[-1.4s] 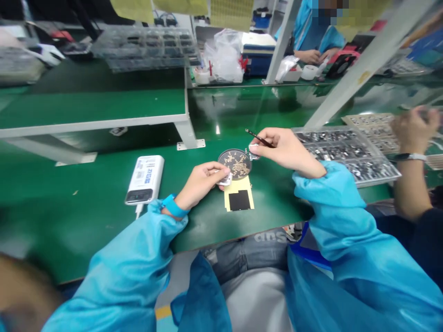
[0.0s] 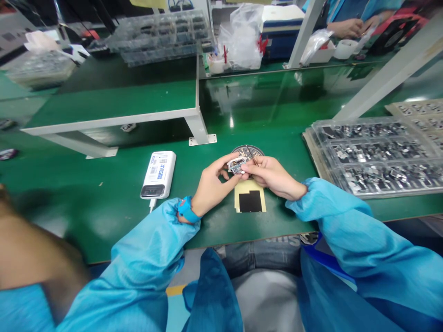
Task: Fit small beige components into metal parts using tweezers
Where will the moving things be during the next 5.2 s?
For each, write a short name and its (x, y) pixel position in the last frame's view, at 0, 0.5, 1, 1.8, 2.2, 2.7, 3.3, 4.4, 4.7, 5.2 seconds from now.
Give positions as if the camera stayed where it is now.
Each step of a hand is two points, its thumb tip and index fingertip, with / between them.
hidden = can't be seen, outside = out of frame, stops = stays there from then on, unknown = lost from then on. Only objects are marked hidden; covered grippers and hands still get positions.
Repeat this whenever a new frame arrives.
black tweezers: (252, 158) (253, 156) (254, 157) (256, 156) (255, 151) (253, 164) (257, 152) stops
small white plastic frame: (233, 167) (236, 167) (241, 165) (245, 170) (240, 169) (240, 169) (255, 169) (354, 98) stops
small black and silver metal part: (239, 163) (241, 163) (243, 164) (246, 169) (241, 169) (241, 169) (256, 169) (354, 98) stops
left hand: (242, 176)/(240, 154) (241, 172)/(240, 155) (245, 173)/(241, 156) (244, 170)/(243, 163) (238, 168)/(239, 157) (235, 169)/(240, 160) (232, 166)/(234, 157) (237, 136)/(236, 132) stops
right hand: (241, 165)/(245, 171) (240, 167)/(246, 171) (240, 170)/(245, 161) (235, 167)/(243, 168) (245, 156)/(245, 158) (243, 169)/(241, 164) (248, 159)/(247, 159) (252, 153)/(249, 149) (250, 154)/(248, 149) (248, 152)/(250, 150)

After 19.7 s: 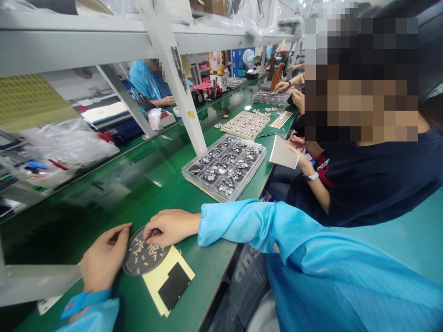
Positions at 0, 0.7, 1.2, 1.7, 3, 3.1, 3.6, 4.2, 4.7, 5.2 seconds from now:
right hand: (147, 242)/(146, 241) (147, 242)/(146, 242) (146, 242)/(145, 241) (147, 242)/(145, 241) (148, 241)/(145, 241) (148, 241)/(145, 241) (148, 241)/(145, 241) (148, 241)/(146, 242) (148, 241)/(145, 241) (137, 235)/(136, 234)

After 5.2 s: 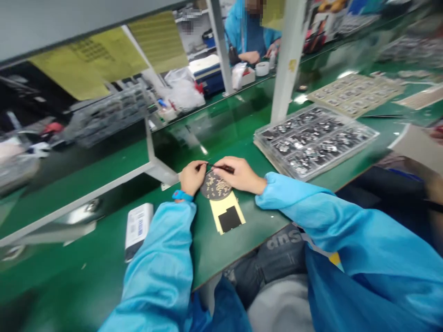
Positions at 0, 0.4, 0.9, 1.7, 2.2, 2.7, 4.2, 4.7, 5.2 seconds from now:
black tweezers: (223, 168) (225, 156) (225, 159) (226, 154) (225, 157) (225, 156) (225, 157) (227, 153) (227, 151)
left hand: (204, 165)/(207, 164) (204, 165)/(207, 164) (204, 165)/(207, 164) (204, 165)/(208, 164) (204, 165)/(208, 164) (204, 165)/(208, 164) (204, 165)/(208, 164) (209, 165)/(209, 162) (223, 175)/(222, 169)
right hand: (214, 170)/(213, 169) (219, 159)/(223, 164) (217, 162)/(219, 166) (218, 163)/(222, 165) (216, 166)/(222, 167) (216, 166)/(221, 167) (217, 166)/(222, 167) (217, 162)/(224, 165) (217, 160)/(221, 163)

